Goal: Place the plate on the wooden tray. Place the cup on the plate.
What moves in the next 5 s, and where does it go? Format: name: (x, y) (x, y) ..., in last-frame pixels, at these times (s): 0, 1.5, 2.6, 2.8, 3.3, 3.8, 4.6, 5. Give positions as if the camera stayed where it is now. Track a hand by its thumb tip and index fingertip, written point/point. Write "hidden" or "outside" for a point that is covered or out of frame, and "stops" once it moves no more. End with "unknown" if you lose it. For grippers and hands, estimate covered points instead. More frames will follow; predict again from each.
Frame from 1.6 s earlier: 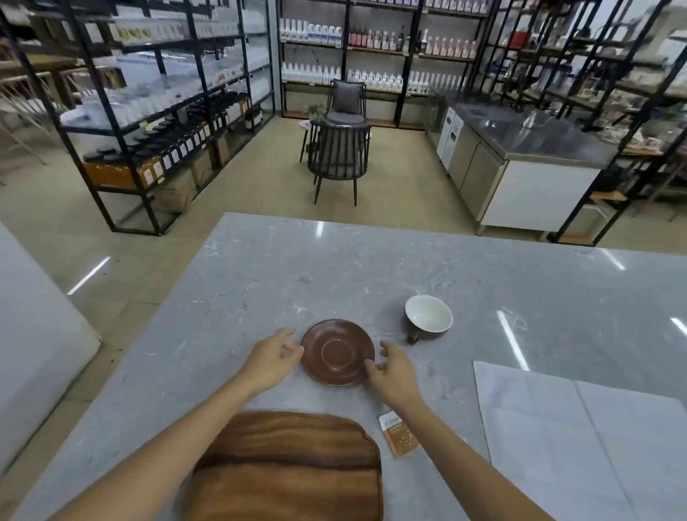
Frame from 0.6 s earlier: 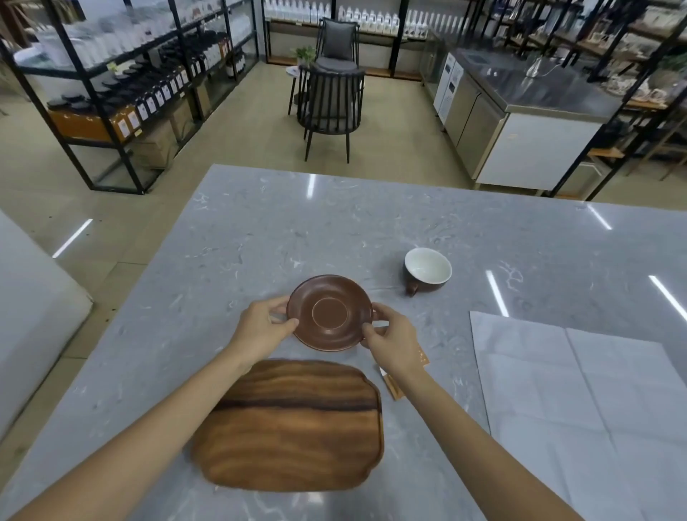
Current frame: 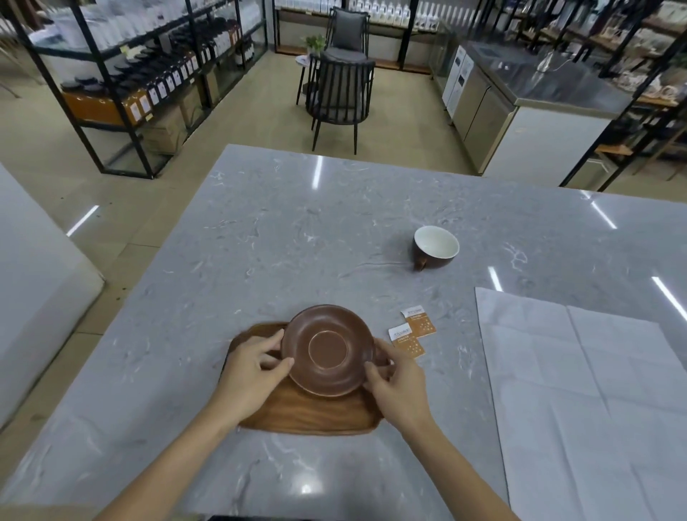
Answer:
brown saucer plate: (327, 350) (325, 367) (317, 380) stops
brown cup with white interior: (435, 246) (435, 246) (435, 246) (435, 246) (435, 246) (437, 243) (427, 249) (408, 264)
left hand: (290, 362)/(281, 328) (284, 381)/(277, 351) (297, 302)/(300, 296) (339, 270)/(341, 264) (407, 242)/(402, 224) (430, 253)/(441, 223) (423, 260)/(423, 227) (405, 281)/(395, 240)
right hand: (368, 366)/(356, 340) (366, 384)/(367, 352) (401, 340)/(398, 331) (425, 310)/(421, 303) (436, 272)/(434, 269) (423, 262)/(416, 264) (421, 273)/(415, 282) (405, 295)/(403, 306)

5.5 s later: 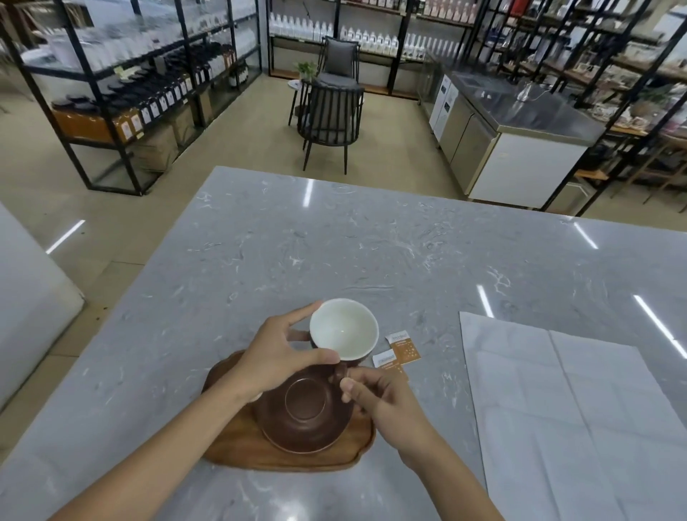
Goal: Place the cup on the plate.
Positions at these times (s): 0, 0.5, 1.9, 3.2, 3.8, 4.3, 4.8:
brown cup with white interior: (343, 332) (312, 374) (307, 388) stops
left hand: (342, 362)/(327, 300) (308, 410)/(296, 342) (277, 395)/(276, 367) (271, 384)/(274, 369) (276, 387)/(276, 367) (267, 387)/(265, 362) outside/(366, 491)
right hand: (343, 380)/(344, 403) (313, 426)/(303, 444) (340, 392)/(331, 382) (341, 384)/(332, 392) (342, 382)/(333, 386) (347, 390)/(341, 390) outside/(427, 494)

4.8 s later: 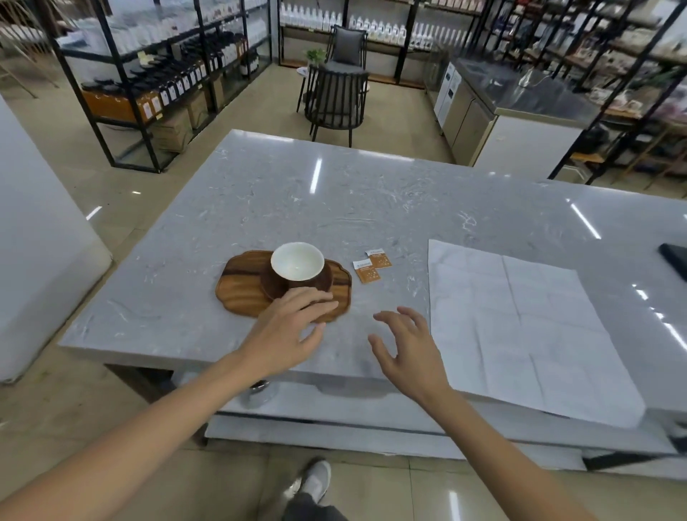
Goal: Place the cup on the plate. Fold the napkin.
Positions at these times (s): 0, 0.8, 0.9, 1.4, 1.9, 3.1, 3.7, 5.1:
white napkin: (521, 320) (516, 325) (516, 324) (535, 284) (569, 231) (503, 316) (492, 327) (495, 325)
left hand: (320, 325)/(334, 303) (451, 390)/(462, 377) (449, 389)/(457, 384) (491, 249)/(481, 252) (548, 95)/(528, 96) (437, 286)/(447, 281) (417, 362)/(433, 356) (428, 361)/(420, 361)
right hand: (374, 338)/(378, 320) (564, 420)/(549, 387) (580, 427)/(563, 400) outside outside (634, 301)/(630, 301) (611, 372)/(604, 364) (609, 383)/(605, 372)

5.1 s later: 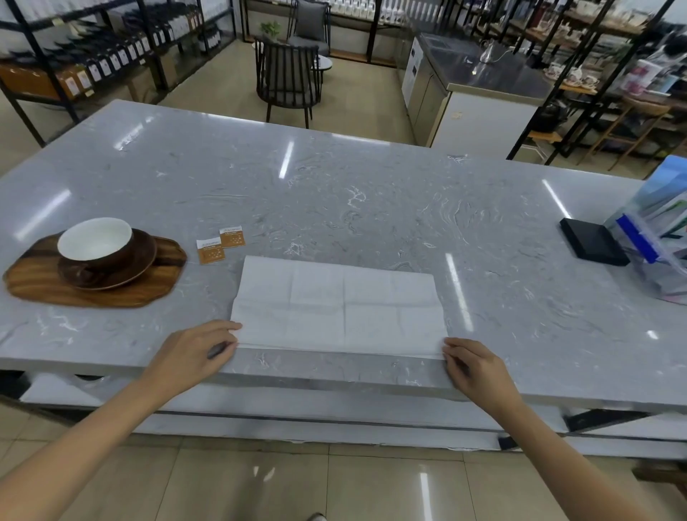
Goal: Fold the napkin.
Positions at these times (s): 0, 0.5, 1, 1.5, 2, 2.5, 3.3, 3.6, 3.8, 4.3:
white napkin: (342, 306) (342, 307) (343, 310) (343, 309) (343, 307) (343, 307) (344, 308) (346, 321) (337, 322) (324, 320)
left hand: (232, 347)/(233, 347) (262, 324)/(247, 330) (270, 326)/(270, 278) (272, 328)/(261, 254) (345, 303)/(341, 276) (289, 277)/(281, 252) (281, 277)/(273, 254) (299, 267)/(302, 247) (314, 264)/(321, 242) (376, 443)/(374, 391)
right hand: (452, 364)/(449, 353) (431, 342)/(439, 348) (432, 336)/(417, 296) (430, 339)/(421, 281) (349, 304)/(345, 281) (409, 285)/(410, 266) (426, 290)/(428, 272) (420, 341)/(423, 315) (394, 397)/(403, 360) (402, 414)/(389, 372)

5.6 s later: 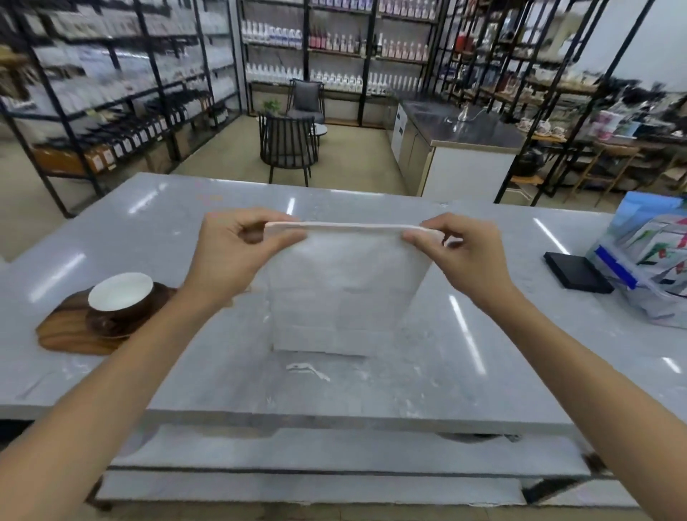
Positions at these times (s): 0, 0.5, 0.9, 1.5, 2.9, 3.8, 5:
white napkin: (341, 285) (326, 268) (334, 304) (331, 310) (333, 340) (332, 342) (329, 344)
left hand: (300, 233)/(299, 223) (278, 112)/(281, 115) (302, 227)/(301, 227) (291, 265)/(293, 262) (285, 361)/(291, 358) (284, 382)/(288, 379) (316, 320)/(304, 298)
right hand: (407, 232)/(412, 239) (395, 108)/(396, 124) (369, 222)/(373, 224) (389, 263)/(387, 264) (391, 371)/(386, 364) (387, 383)/(381, 376) (354, 318)/(363, 303)

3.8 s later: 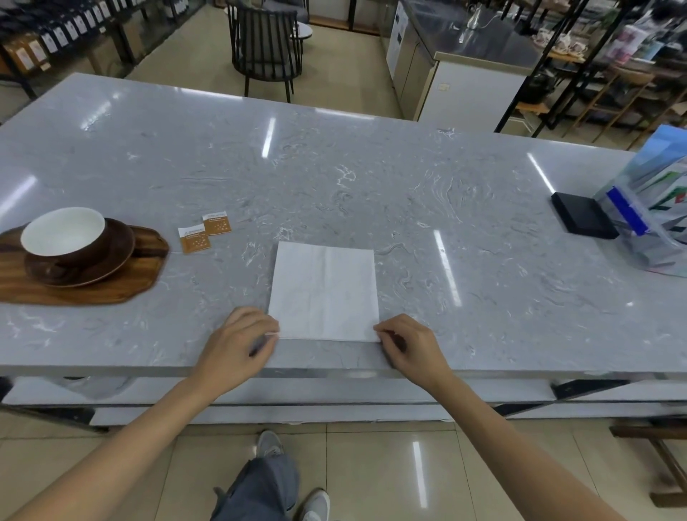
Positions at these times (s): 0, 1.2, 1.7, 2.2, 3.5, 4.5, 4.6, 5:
white napkin: (325, 292) (321, 292) (326, 300) (324, 304) (329, 182) (313, 262) stops
left hand: (273, 337)/(277, 333) (307, 267)/(293, 241) (281, 289)/(263, 294) (320, 248)/(329, 234) (280, 184)/(285, 179) (268, 242)/(267, 242) (269, 242)/(266, 240) (301, 250)/(301, 234)
right hand: (385, 335)/(378, 329) (349, 264)/(359, 248) (338, 256)/(338, 235) (377, 288)/(383, 279) (383, 205)/(381, 195) (359, 241)/(364, 234) (359, 244)/(365, 237) (333, 254)/(340, 233)

